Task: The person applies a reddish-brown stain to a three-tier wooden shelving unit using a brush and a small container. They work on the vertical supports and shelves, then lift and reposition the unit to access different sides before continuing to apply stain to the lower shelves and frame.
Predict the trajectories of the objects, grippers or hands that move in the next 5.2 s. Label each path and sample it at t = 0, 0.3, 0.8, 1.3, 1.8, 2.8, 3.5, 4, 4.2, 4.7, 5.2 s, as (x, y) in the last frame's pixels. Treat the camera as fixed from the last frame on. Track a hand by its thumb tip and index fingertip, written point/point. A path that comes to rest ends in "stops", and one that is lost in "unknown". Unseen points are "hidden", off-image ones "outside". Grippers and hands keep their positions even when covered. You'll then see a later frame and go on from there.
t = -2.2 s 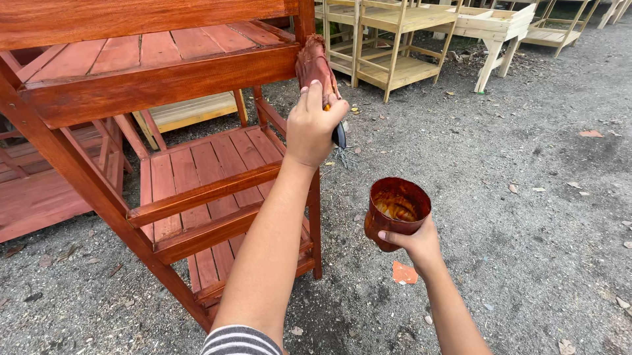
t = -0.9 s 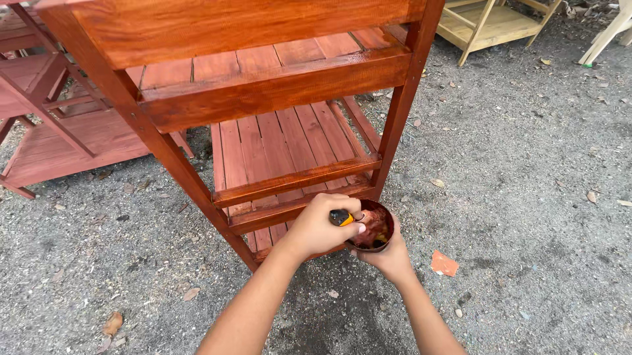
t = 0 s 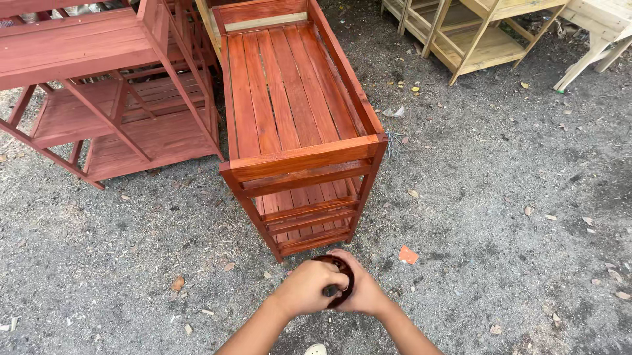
cloth-wrapped brush with yellow and black handle: (333, 286) (322, 278) (263, 205) (244, 171) (237, 95) (206, 31) (150, 19) (88, 3) (82, 8) (90, 28) (84, 27)
cut plastic stain container: (336, 281) (328, 267) (301, 214) (290, 188) (291, 123) (229, 57) (170, 25) (113, 13) (102, 14) (111, 31) (109, 32)
left hand: (336, 295)/(340, 292) (328, 289)/(334, 280) (283, 213)/(278, 205) (269, 177)/(261, 174) (271, 105)/(264, 99) (229, 80)/(238, 37) (184, 44)/(175, 24) (128, 31)/(122, 22) (123, 36)/(121, 28) (128, 47)/(118, 43) (152, 62)/(142, 57)
right hand: (330, 308)/(331, 254) (324, 298)/(325, 245) (296, 244)/(317, 196) (283, 218)/(319, 174) (286, 155)/(322, 112) (238, 90)/(272, 71) (191, 62)/(203, 28) (130, 45)/(147, 20) (123, 45)/(137, 20) (124, 45)/(135, 24) (166, 50)/(178, 38)

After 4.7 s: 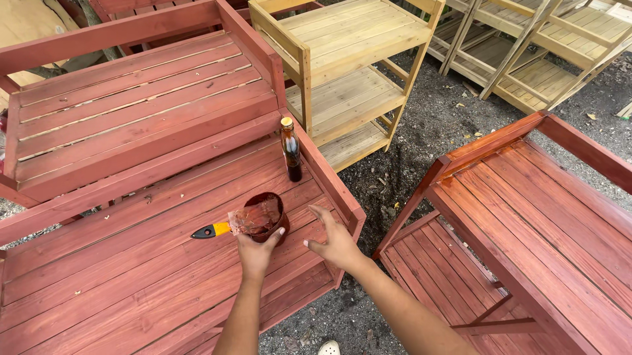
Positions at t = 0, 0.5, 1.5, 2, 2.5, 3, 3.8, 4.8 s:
glossy reddish-brown three-tier shelving unit: (518, 251) (518, 251) (563, 291) (572, 290) (570, 287) (569, 269) (597, 257) (623, 275)
left hand: (281, 228)/(252, 219) (342, 253)/(322, 246) (464, 226)/(450, 224) (462, 235)/(449, 231) (448, 235)/(441, 233) (435, 234)/(426, 231) (474, 211)/(449, 216) (482, 235)/(470, 234)
right hand: (306, 243)/(310, 204) (369, 234)/(376, 209) outside outside outside outside outside outside

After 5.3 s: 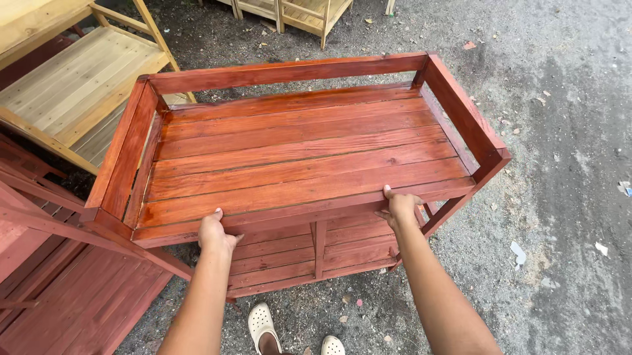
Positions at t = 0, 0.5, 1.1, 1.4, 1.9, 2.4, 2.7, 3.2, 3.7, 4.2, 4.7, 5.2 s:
glossy reddish-brown three-tier shelving unit: (301, 177) (301, 203) (336, 180) (336, 180) (336, 180) (365, 175) (351, 160) (293, 110) (258, 93) (234, 94) (239, 87) (234, 105)
left hand: (220, 212)/(218, 212) (217, 258)/(195, 283) (352, 184)/(352, 189) (394, 167)/(396, 181) (432, 149)/(440, 170) (410, 134)/(433, 150) (390, 116)/(414, 125) (326, 44)/(349, 48) (263, 19)/(284, 18) (232, 27)/(249, 21) (234, 33)/(250, 28) (232, 35)/(241, 42)
right hand: (387, 191)/(423, 206) (384, 230)/(410, 244) (417, 207)/(419, 210) (448, 212)/(441, 206) (456, 220)/(472, 213) (440, 225)/(460, 219) (430, 200)/(445, 190) (388, 110)/(397, 97) (341, 62)/(341, 51) (310, 52)/(307, 45) (304, 46)/(303, 39) (300, 37)/(300, 30)

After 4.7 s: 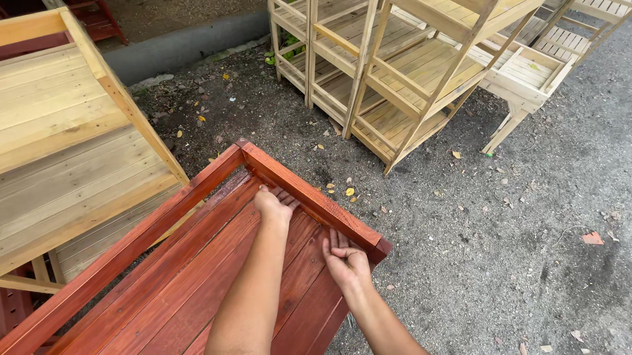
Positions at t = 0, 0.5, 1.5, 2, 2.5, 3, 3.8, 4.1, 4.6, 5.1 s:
glossy reddish-brown three-tier shelving unit: (222, 286) (199, 318) (199, 318) (199, 318) (168, 307) (173, 315) (173, 315) (173, 315) (171, 313) (157, 302)
left hand: (262, 187)/(286, 184) (255, 193)/(268, 196) outside outside outside outside outside outside outside outside
right hand: (338, 251)/(346, 226) (334, 244)/(344, 219) outside outside outside outside (206, 317)/(195, 323) (247, 327)/(236, 332) (260, 309)/(266, 309) (232, 297)/(247, 291)

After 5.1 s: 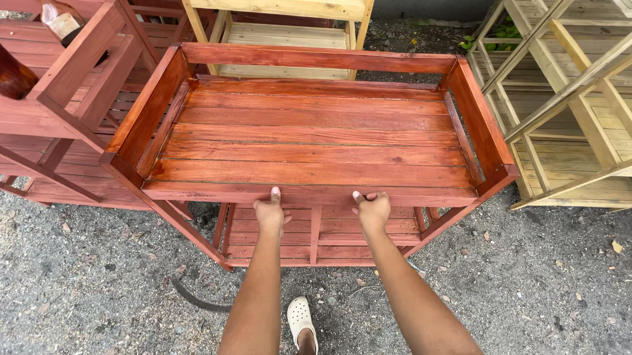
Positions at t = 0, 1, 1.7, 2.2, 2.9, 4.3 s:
cut plastic stain container: (10, 75) (10, 75) (10, 75) (10, 75) (10, 75) (24, 82)
glossy reddish-brown three-tier shelving unit: (314, 158) (305, 120) stops
left hand: (277, 189)/(268, 201) (285, 107)/(264, 121) (276, 99)/(259, 122) (217, 93)/(219, 105) (53, 88)/(64, 99) outside/(1, 70)
right hand: (356, 193)/(368, 197) (348, 149)/(360, 141) (344, 131)/(351, 127) (271, 97)/(268, 93) (116, 90)/(117, 85) (26, 107)/(55, 80)

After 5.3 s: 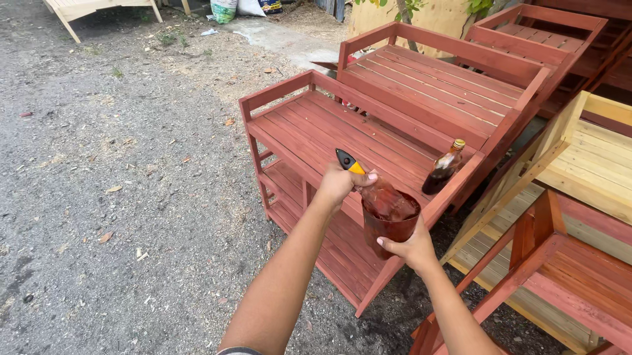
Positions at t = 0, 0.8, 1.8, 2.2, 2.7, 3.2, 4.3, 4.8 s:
cloth-wrapped brush with yellow and black handle: (369, 181) outside hidden outside outside outside outside outside
cut plastic stain container: (389, 223) outside outside outside outside outside outside outside
left hand: (376, 176)/(369, 175) outside outside outside outside outside outside outside
right hand: (379, 241)/(399, 204) outside outside outside outside outside outside outside

